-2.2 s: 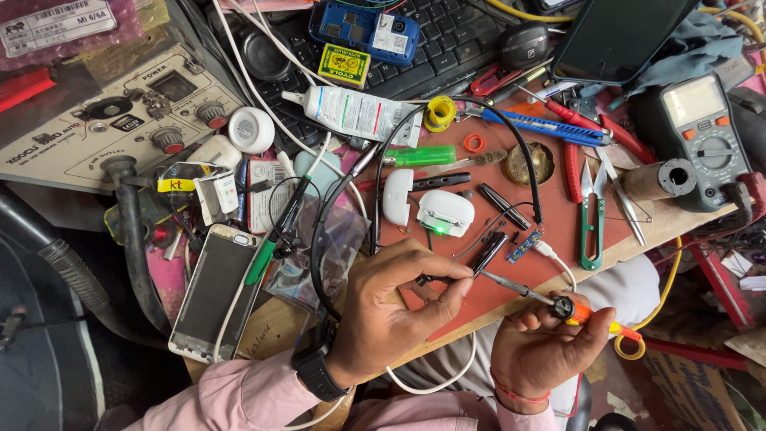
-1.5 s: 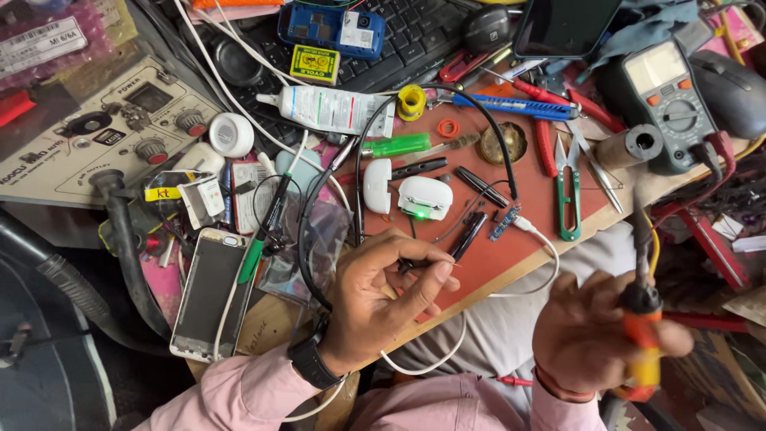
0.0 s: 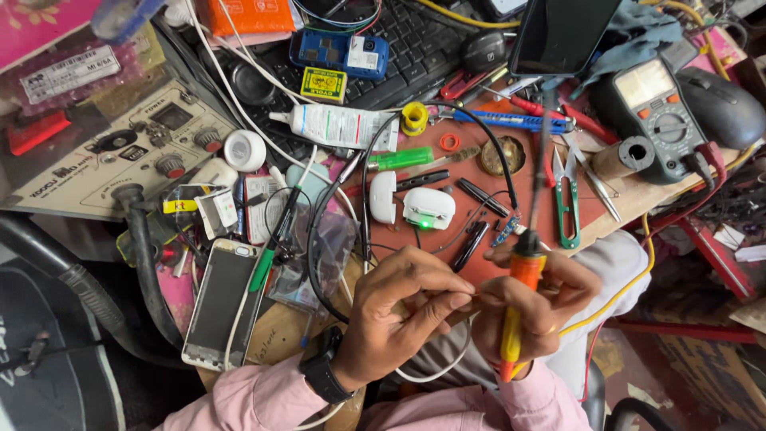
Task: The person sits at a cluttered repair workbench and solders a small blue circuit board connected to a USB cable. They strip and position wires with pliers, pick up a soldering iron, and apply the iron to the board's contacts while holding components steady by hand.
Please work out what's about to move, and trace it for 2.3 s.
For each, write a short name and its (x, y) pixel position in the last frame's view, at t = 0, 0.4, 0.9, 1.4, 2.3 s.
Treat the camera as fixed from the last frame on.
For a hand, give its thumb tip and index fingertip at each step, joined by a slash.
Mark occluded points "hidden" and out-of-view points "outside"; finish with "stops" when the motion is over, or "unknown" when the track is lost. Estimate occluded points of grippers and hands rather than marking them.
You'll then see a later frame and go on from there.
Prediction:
orange and yellow soldering iron: (528, 251) (640, 311) outside outside outside
thin black earphone wire: (445, 295) (443, 294) (442, 293) (421, 280) (417, 288)
left hand: (459, 297)/(463, 286) (461, 301)/(463, 286) (455, 303)/(458, 282) (436, 284)/(434, 274) (432, 292)/(430, 281)
right hand: (493, 278)/(503, 276) (611, 349)/(636, 330) outside outside outside

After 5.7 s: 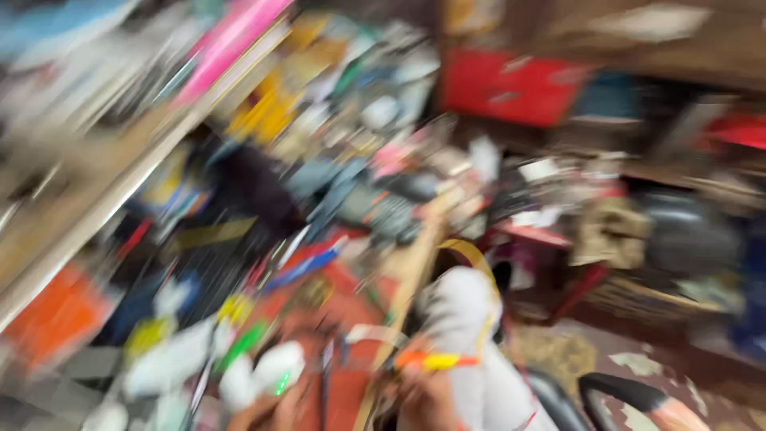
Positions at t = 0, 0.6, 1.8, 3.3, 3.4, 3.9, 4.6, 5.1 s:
orange and yellow soldering iron: (413, 359) (410, 349) (413, 347) (411, 345) (411, 345) (413, 344) (424, 336) (412, 349)
thin black earphone wire: hidden (277, 394) (275, 393) (276, 392) (275, 392) (274, 393) (289, 389) (311, 393)
right hand: (408, 370)/(408, 362) (423, 345)/(417, 356) (424, 343)/(417, 351) (421, 339)/(417, 352) (422, 339)/(416, 351) (426, 339)/(419, 352) (441, 345)/(431, 331) (412, 384)/(416, 365)

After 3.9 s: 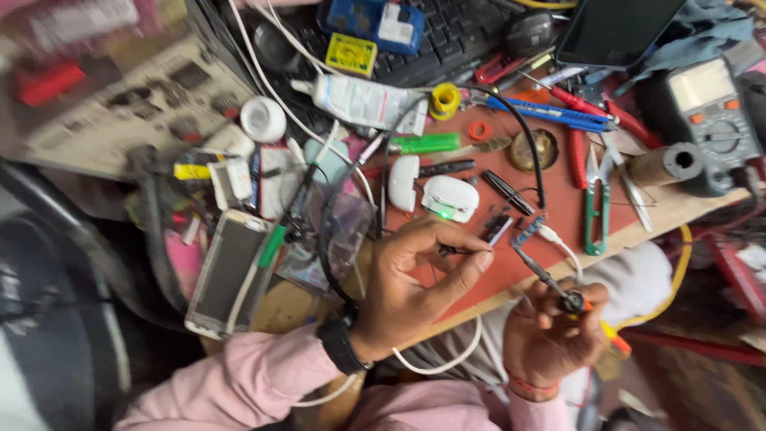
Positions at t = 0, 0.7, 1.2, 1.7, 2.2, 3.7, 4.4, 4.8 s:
orange and yellow soldering iron: (574, 303) (601, 312) (591, 318) (578, 318) (575, 326) (573, 297) stops
thin black earphone wire: (461, 250) (469, 255) (482, 276) (483, 273) (481, 273) (443, 235) stops
left hand: (484, 260)/(482, 247) (490, 262)/(489, 251) (502, 284)/(501, 271) (502, 279)/(500, 267) (502, 279)/(500, 267) (468, 233)/(447, 233) stops
right hand: (599, 314)/(572, 313) (618, 340)/(613, 314) (559, 344)/(583, 336) (554, 348)/(571, 335) (562, 352)/(570, 337) (616, 304)/(570, 292) (615, 294)/(569, 289) (611, 295)/(567, 293)

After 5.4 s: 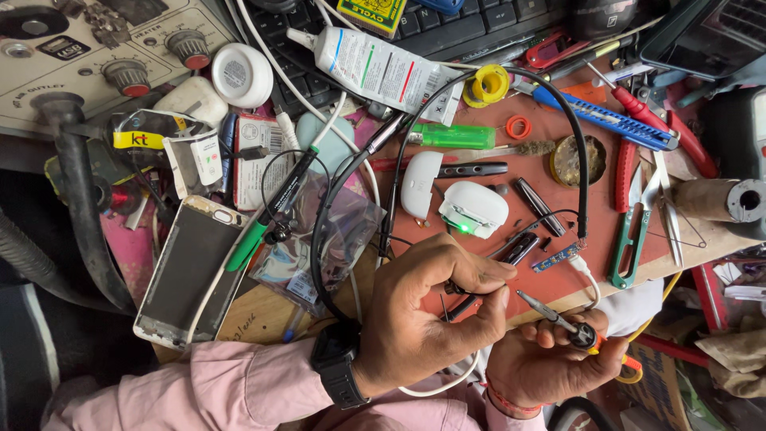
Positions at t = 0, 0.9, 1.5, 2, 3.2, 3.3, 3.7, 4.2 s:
thin black earphone wire: (469, 292) (474, 294) (474, 297) (474, 297) (479, 302) stops
left hand: (503, 295)/(479, 287) (505, 299)/(480, 291) (505, 302)/(482, 294) (505, 302)/(485, 294) (511, 305)/(486, 299) stops
right hand: (629, 342)/(579, 335) (634, 343)/(581, 338) (634, 344)/(583, 338) (635, 344)/(587, 331) stops

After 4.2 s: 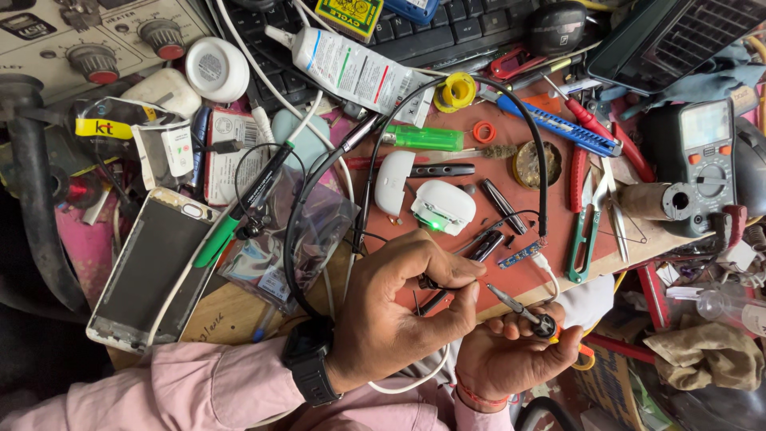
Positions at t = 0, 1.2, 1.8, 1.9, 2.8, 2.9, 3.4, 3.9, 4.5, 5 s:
orange and yellow soldering iron: (545, 326) (543, 327) (542, 327) (542, 327) (545, 328) (545, 328) (577, 348) (709, 422) (671, 430) (653, 391)
thin black earphone wire: (444, 286) (451, 291) (457, 294) (457, 295) (459, 295) (459, 295) (461, 303) (455, 303) (447, 352) (458, 363)
left hand: (472, 291)/(450, 284) (480, 300)/(469, 296) (484, 306)/(473, 298) (484, 306)/(473, 298) (484, 306)/(473, 297) (487, 307)/(475, 296) (487, 311)/(476, 306) (484, 325)/(474, 312) (458, 368)/(450, 354) (470, 372)/(468, 359)
right hand: (584, 333)/(546, 318) (586, 334)/(540, 331) (584, 334)/(542, 323) (585, 334)/(542, 325) (585, 335)/(541, 333) (586, 335)/(540, 335) (622, 364)/(577, 353) outside outside outside

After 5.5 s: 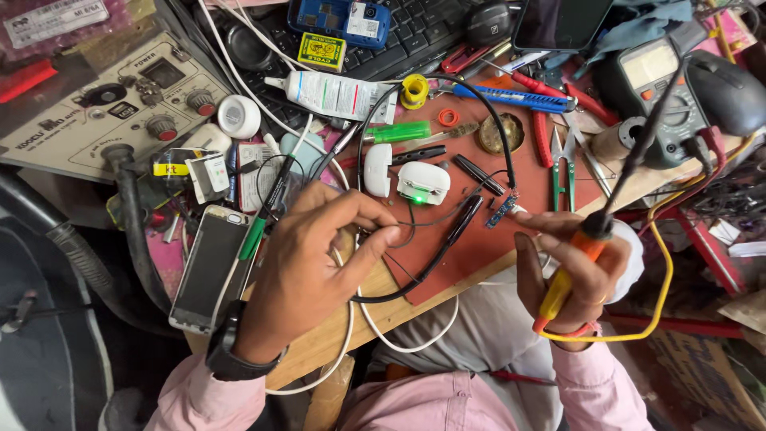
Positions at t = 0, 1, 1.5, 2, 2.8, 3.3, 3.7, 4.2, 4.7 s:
orange and yellow soldering iron: (595, 231) (542, 170) (593, 268) (563, 262) (617, 329) (591, 341) (601, 372) (571, 350) (571, 351)
thin black earphone wire: (383, 227) (417, 257) (459, 272) (467, 270) (491, 251) stops
left hand: (393, 232)/(385, 223) (435, 263)/(425, 248) (471, 279)/(474, 267) (480, 277)/(483, 265) (485, 261)/(487, 251) (487, 261)/(489, 252) (479, 259)/(487, 251) stops
right hand: (513, 230)/(548, 240) (485, 195)/(484, 183) (493, 282)/(557, 293) (483, 277)/(537, 283) (526, 302)/(564, 324) (566, 334)/(584, 341) (631, 409)/(632, 377) (602, 383)/(599, 354) (602, 382)/(602, 355)

